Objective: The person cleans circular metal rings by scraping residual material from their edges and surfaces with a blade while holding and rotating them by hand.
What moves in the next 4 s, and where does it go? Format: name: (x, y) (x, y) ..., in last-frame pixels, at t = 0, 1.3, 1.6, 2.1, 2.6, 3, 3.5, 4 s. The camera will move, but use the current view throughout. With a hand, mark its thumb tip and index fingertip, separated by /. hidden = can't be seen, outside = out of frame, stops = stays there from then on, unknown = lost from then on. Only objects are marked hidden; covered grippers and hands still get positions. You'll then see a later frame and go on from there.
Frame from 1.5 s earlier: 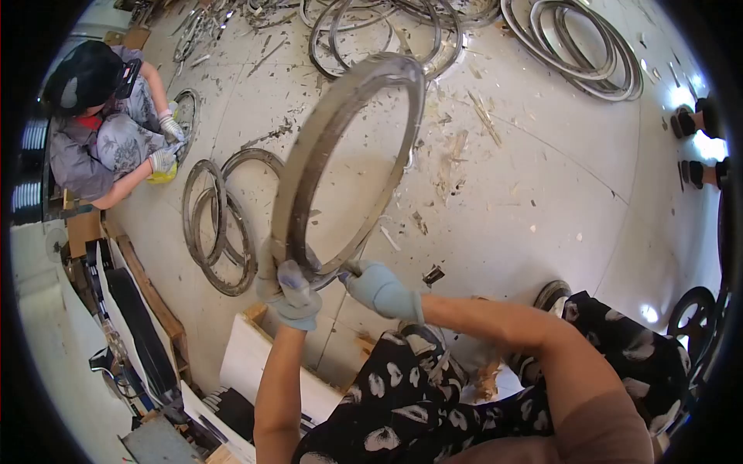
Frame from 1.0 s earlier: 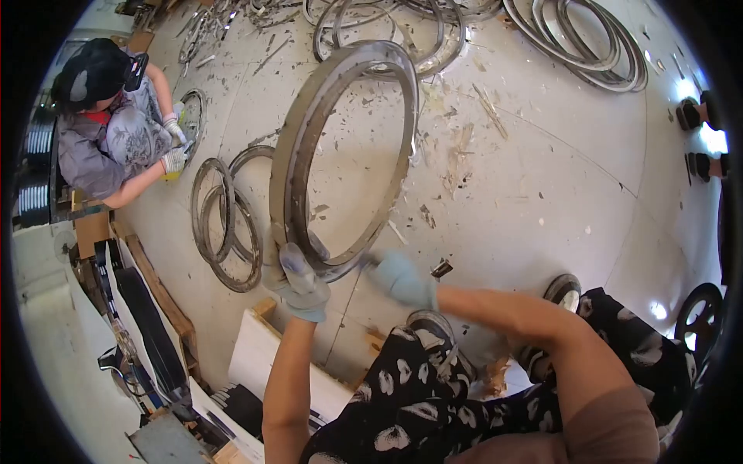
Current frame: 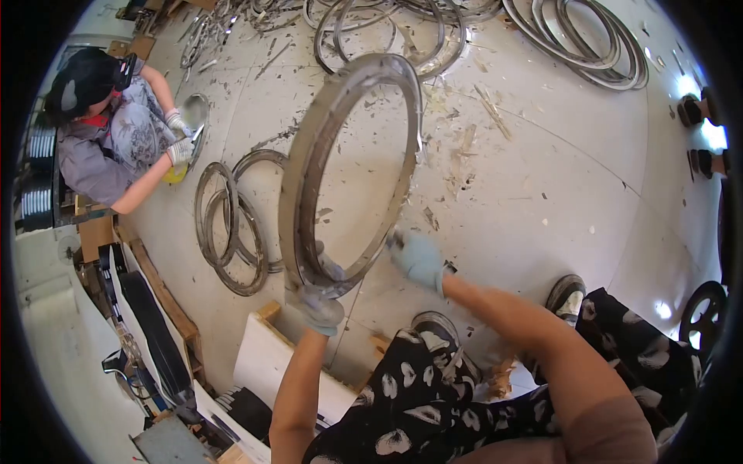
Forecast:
large metal ring: (351, 175) (350, 164) (353, 149) (357, 142) (360, 151) (363, 151) (364, 153) (361, 159)
small scraping blade: (391, 241) (369, 259) (384, 238) (395, 223) (389, 228) (369, 256) (372, 256) (372, 262)
left hand: (294, 294)/(303, 243) (287, 254)/(301, 217) (298, 193)/(312, 168) (291, 194)/(304, 167) (300, 227)/(311, 198) (301, 235)/(312, 207) (308, 238)/(315, 204) (306, 247)/(314, 216)
right hand: (391, 241)/(395, 240) (380, 256)/(376, 253) (390, 241)/(391, 234) (391, 230)/(395, 230) (387, 232)/(389, 233) (377, 251)/(373, 244) (379, 256)/(375, 250) (377, 261)/(377, 255)

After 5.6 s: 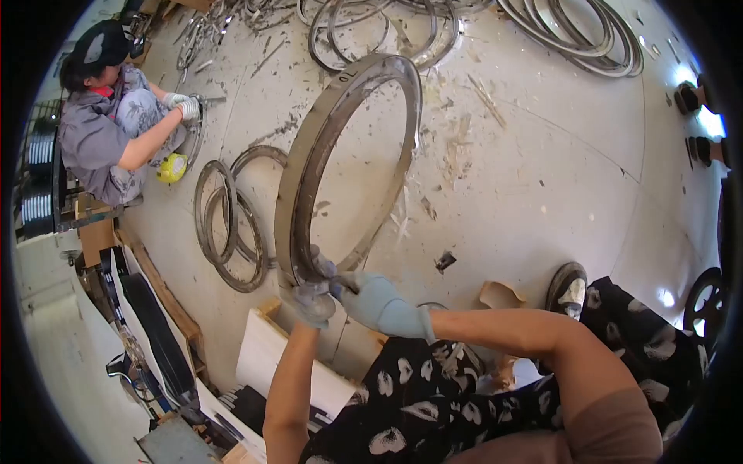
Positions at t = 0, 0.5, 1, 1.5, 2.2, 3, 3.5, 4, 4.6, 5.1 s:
large metal ring: (348, 173) (362, 146) (394, 173) (349, 116) (343, 136) (356, 142) (368, 140) (371, 144) (355, 154) (350, 166)
small scraping blade: (334, 285) (373, 256) (405, 303) (402, 283) (414, 225) (389, 230) (370, 248) (355, 266) (393, 240) (339, 283)
left hand: (298, 287)/(304, 247) (341, 140)/(341, 146) (392, 253)/(395, 229) (349, 243)/(349, 217) (277, 175)/(277, 155) (289, 213)/(291, 191) (307, 236)/(309, 202) (318, 246)/(309, 212) (275, 242)/(285, 214) (270, 254)/(288, 226)
right hand: (344, 287)/(345, 284) (372, 254)/(375, 256) (404, 299)/(406, 299) (403, 282)/(405, 281) (413, 221)/(414, 224) (379, 241)/(379, 241) (369, 241)/(369, 245) (352, 263)/(347, 263) (390, 242)/(389, 238) (336, 282)/(337, 282)

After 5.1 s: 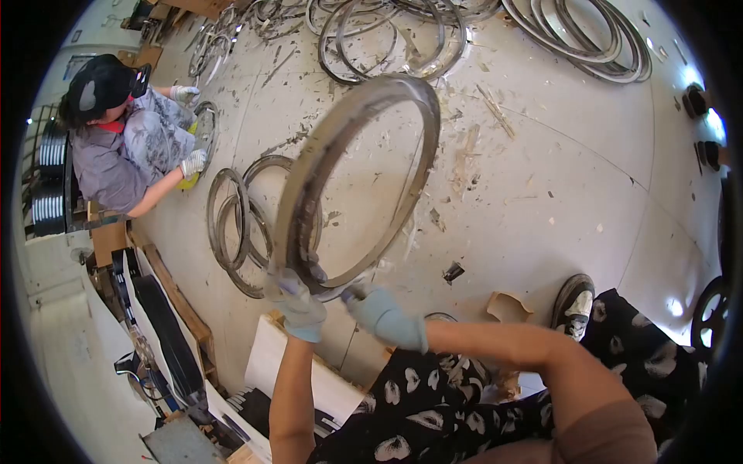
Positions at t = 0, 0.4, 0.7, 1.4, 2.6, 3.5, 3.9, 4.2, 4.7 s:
large metal ring: (355, 187) (354, 193) (348, 196) (353, 198) (354, 189) (365, 193) (364, 193) (362, 203) (357, 205)
small scraping blade: (347, 296) (334, 304) (319, 306) (333, 307) (355, 295) (362, 294) (389, 267) (363, 298) (357, 302)
left hand: (278, 275)/(296, 244) (278, 286)/(295, 255) (267, 289)/(295, 262) (273, 290)/(293, 259) (281, 263)/(300, 240) (298, 267)/(314, 246) (299, 270)/(316, 246) (289, 297)/(307, 268) (283, 303)/(298, 271)
right hand: (344, 295)/(345, 294) (331, 305)/(329, 307) (314, 310)/(309, 309) (329, 304)/(325, 298) (363, 291)/(356, 282) (365, 290)/(360, 284) (392, 270)/(392, 266) (354, 310)/(351, 303) (345, 312)/(341, 302)

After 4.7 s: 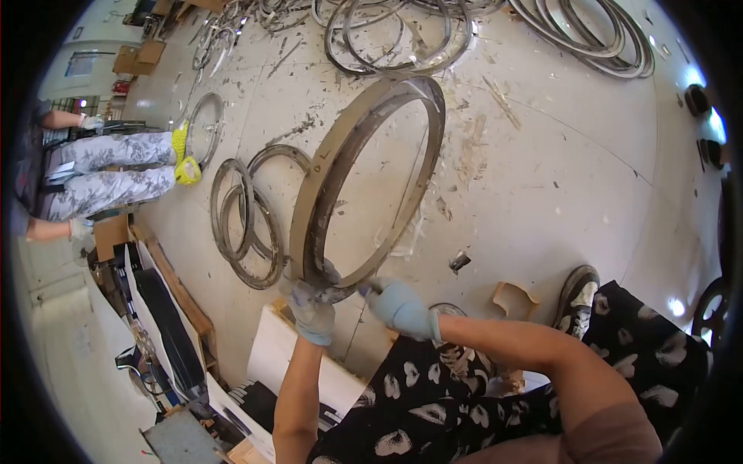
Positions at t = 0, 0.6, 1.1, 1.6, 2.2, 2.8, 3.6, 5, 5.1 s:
large metal ring: (367, 187) (363, 188) (362, 188) (377, 147) (362, 133) (330, 214) (317, 197) (326, 209) (327, 208)
small scraping blade: (363, 289) (339, 303) (344, 306) (512, 90) (472, 100) (427, 229) (413, 219) (379, 285) (387, 272)
left hand: (290, 286)/(306, 254) (288, 288)/(311, 264) (292, 291)/(311, 261) (407, 256)/(374, 240) (379, 233)/(372, 222) (287, 270)/(289, 245) (237, 230)/(281, 220) (273, 274)/(292, 249) (273, 275)/(291, 249)
right hand: (351, 299)/(347, 289) (355, 309)/(353, 302) (348, 309)/(342, 299) (544, 71)/(524, 87) (491, 96)/(473, 115) (428, 229)/(432, 234) (417, 220)/(424, 218) (380, 284)/(381, 281) (383, 273)/(385, 269)

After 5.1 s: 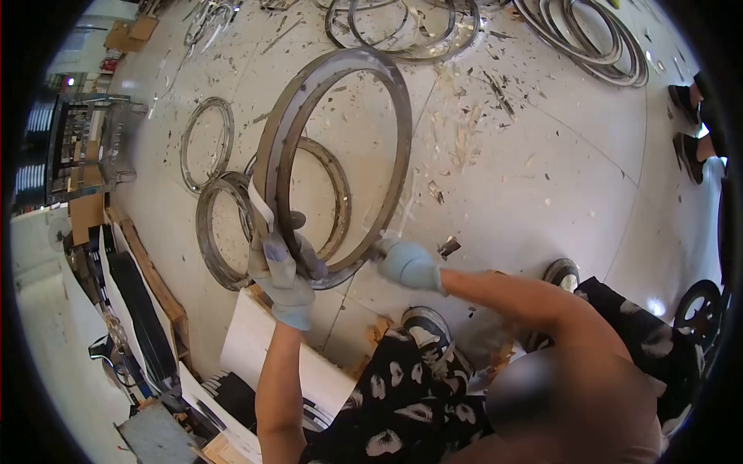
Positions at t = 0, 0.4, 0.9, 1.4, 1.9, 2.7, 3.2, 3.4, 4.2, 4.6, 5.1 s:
large metal ring: (331, 168) (338, 173) (353, 169) (357, 169) (354, 165) (351, 142) (346, 148) (346, 150) (335, 160) (342, 160) (355, 129)
small scraping blade: (376, 254) (389, 239) (379, 259) (351, 286) (348, 285) (381, 235) (365, 252) (398, 205) (395, 218) (364, 256) hidden
left hand: (267, 237)/(285, 214) (291, 250)/(305, 226) (315, 267)/(310, 236) (320, 269)/(323, 242) (315, 277)/(322, 249) (283, 205)/(306, 200) (284, 214)/(299, 203) (289, 221)/(304, 207) (281, 231)/(302, 219) (304, 245)/(288, 230) (281, 205)/(297, 212)
right hand: (372, 255)/(373, 251) (389, 244)/(390, 238) (374, 261)/(373, 260) (360, 288)/(354, 278) (361, 289)/(357, 283) (384, 243)/(390, 243) (372, 253)/(374, 240) (390, 231)/(393, 229) (392, 224)/(395, 224) (376, 254)/(374, 249) (388, 227)/(388, 227)

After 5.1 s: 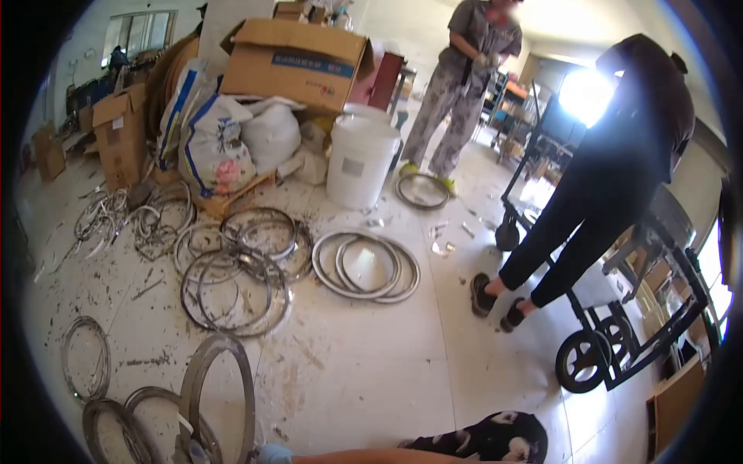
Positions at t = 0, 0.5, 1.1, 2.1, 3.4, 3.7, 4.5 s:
large metal ring: (218, 403) (217, 406) (203, 413) (212, 423) (216, 415) (219, 413) (232, 410)
small scraping blade: hidden hidden (253, 456) outside outside outside hidden
left hand: (190, 438)/(197, 443) (193, 437)/(196, 436) (184, 430)/(192, 436) (199, 460)/(205, 457) (200, 453)/(203, 449) (202, 449)/(204, 444) (205, 437)/(214, 443)
right hand: (253, 459)/(253, 460) (249, 462)/(242, 461) (251, 460)/(257, 461) outside outside outside outside

